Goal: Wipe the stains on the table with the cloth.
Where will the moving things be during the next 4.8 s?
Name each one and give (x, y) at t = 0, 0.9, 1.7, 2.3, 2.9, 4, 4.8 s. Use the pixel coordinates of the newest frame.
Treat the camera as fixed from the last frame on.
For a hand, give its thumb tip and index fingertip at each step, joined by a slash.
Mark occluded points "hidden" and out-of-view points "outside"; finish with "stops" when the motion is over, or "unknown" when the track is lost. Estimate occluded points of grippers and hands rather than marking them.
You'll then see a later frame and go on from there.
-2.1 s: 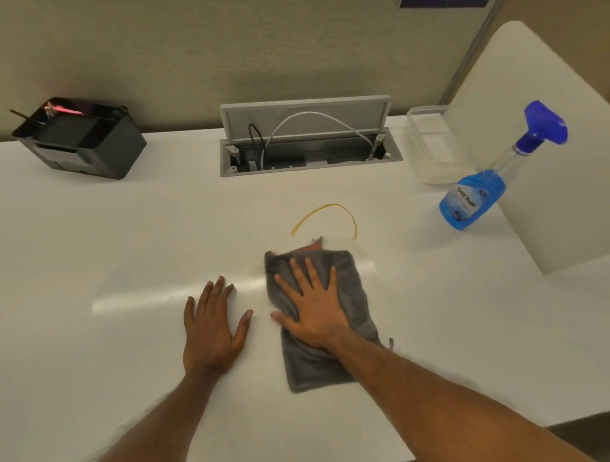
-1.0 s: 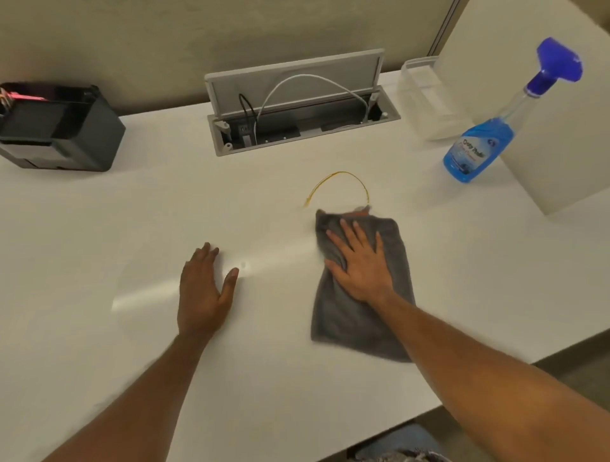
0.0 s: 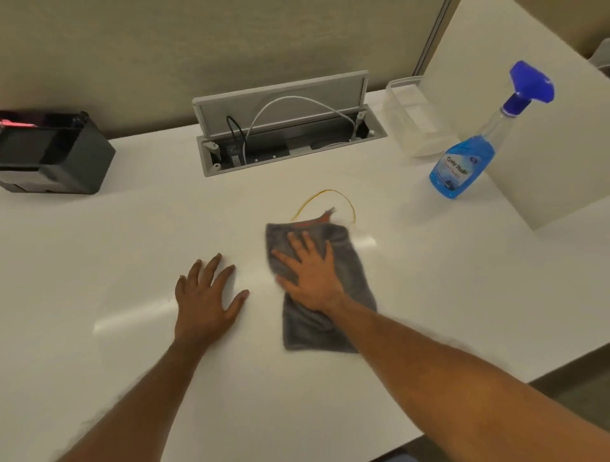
gray cleaning cloth: (320, 288) (370, 286) (321, 277) (274, 228) (379, 205) (357, 210) (126, 315)
left hand: (243, 291)/(229, 271) (264, 265)/(252, 243) (255, 258)/(239, 239) (253, 258)/(233, 236) (254, 257)/(234, 236) (84, 315)/(64, 302) (61, 319)/(41, 298)
right hand: (282, 276)/(277, 251) (332, 278)/(325, 253) (286, 280)/(273, 252) (235, 227)/(233, 203) (351, 188)/(356, 170) (327, 191)/(346, 166) (74, 317)/(75, 286)

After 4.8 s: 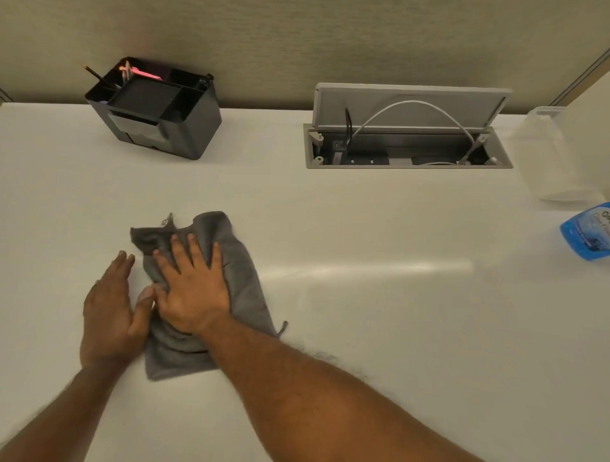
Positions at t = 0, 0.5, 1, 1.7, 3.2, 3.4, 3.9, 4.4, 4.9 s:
gray cleaning cloth: (203, 295) (355, 264) (358, 283) (423, 337) (235, 433) (212, 443) (277, 426) (405, 409) (476, 383)
left hand: (149, 285)/(131, 256) (155, 288)/(142, 263) (164, 293)/(151, 274) (253, 336)/(237, 310) (127, 434)/(121, 381) (121, 430)/(119, 385) (178, 404)/(172, 374) (348, 388)/(326, 365) (460, 345)/(453, 341)
right hand: (157, 286)/(162, 252) (325, 240)/(329, 212) (326, 258)/(339, 229) (387, 318)/(383, 284) (177, 416)/(193, 362) (145, 436)/(161, 375) (228, 406)/(229, 359) (369, 380)/(366, 336) (454, 334)/(443, 305)

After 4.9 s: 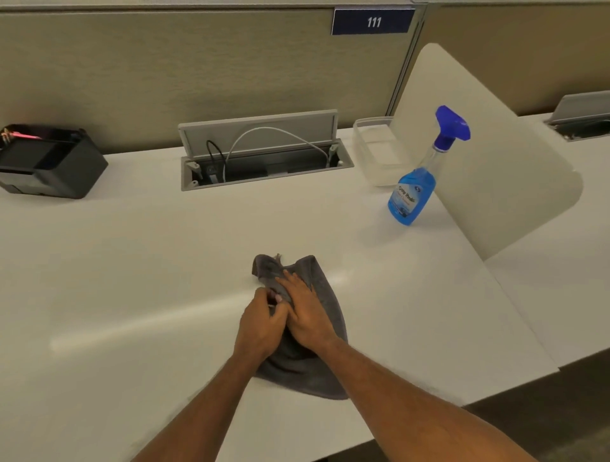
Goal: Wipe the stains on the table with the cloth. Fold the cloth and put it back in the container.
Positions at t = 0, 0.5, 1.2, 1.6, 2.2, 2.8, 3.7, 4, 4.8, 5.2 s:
gray cleaning cloth: (300, 329) (306, 322) (290, 264) (304, 241) (309, 234) (315, 247) (334, 205) (340, 191) (382, 93) (398, 110)
left hand: (282, 301)/(280, 299) (306, 291)/(270, 279) (288, 228)/(289, 226) (295, 206)/(289, 213) (291, 203)/(273, 188) (301, 208)/(260, 163) (305, 196)/(299, 171) (315, 174)/(312, 168) (353, 69)/(352, 58) (373, 83)/(369, 85)
right hand: (279, 294)/(276, 275) (358, 295)/(360, 284) (329, 245)/(323, 240) (331, 217)/(330, 206) (346, 209)/(339, 208) (340, 235)/(329, 246) (367, 199)/(371, 174) (380, 178)/(383, 167) (422, 61)/(415, 56) (433, 83)/(431, 90)

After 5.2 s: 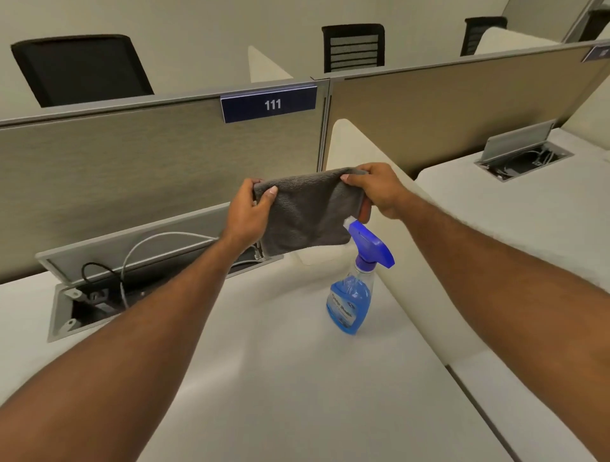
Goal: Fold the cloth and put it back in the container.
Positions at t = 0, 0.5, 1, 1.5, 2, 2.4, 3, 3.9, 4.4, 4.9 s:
gray cleaning cloth: (310, 211) (316, 222) (318, 220) (326, 245) (324, 248) (323, 242) (318, 244) stops
blue spray bottle: (355, 287) (355, 287) (355, 287) (355, 287) (355, 287) (355, 287) (355, 287) (365, 249) (326, 186) (309, 187)
left hand: (273, 186)/(269, 187) (295, 200)/(292, 213) (298, 203)/(292, 199) (313, 241)/(299, 225) (319, 249)/(309, 247) (318, 258)/(310, 263) (295, 271)/(292, 262) (275, 303)/(270, 289) (291, 276)/(282, 266) (307, 255)/(285, 236)
right hand: (345, 175)/(345, 180) (338, 183)/(341, 190) (342, 199)/(338, 196) (329, 223)/(325, 214) (335, 245)/(330, 243) unknown

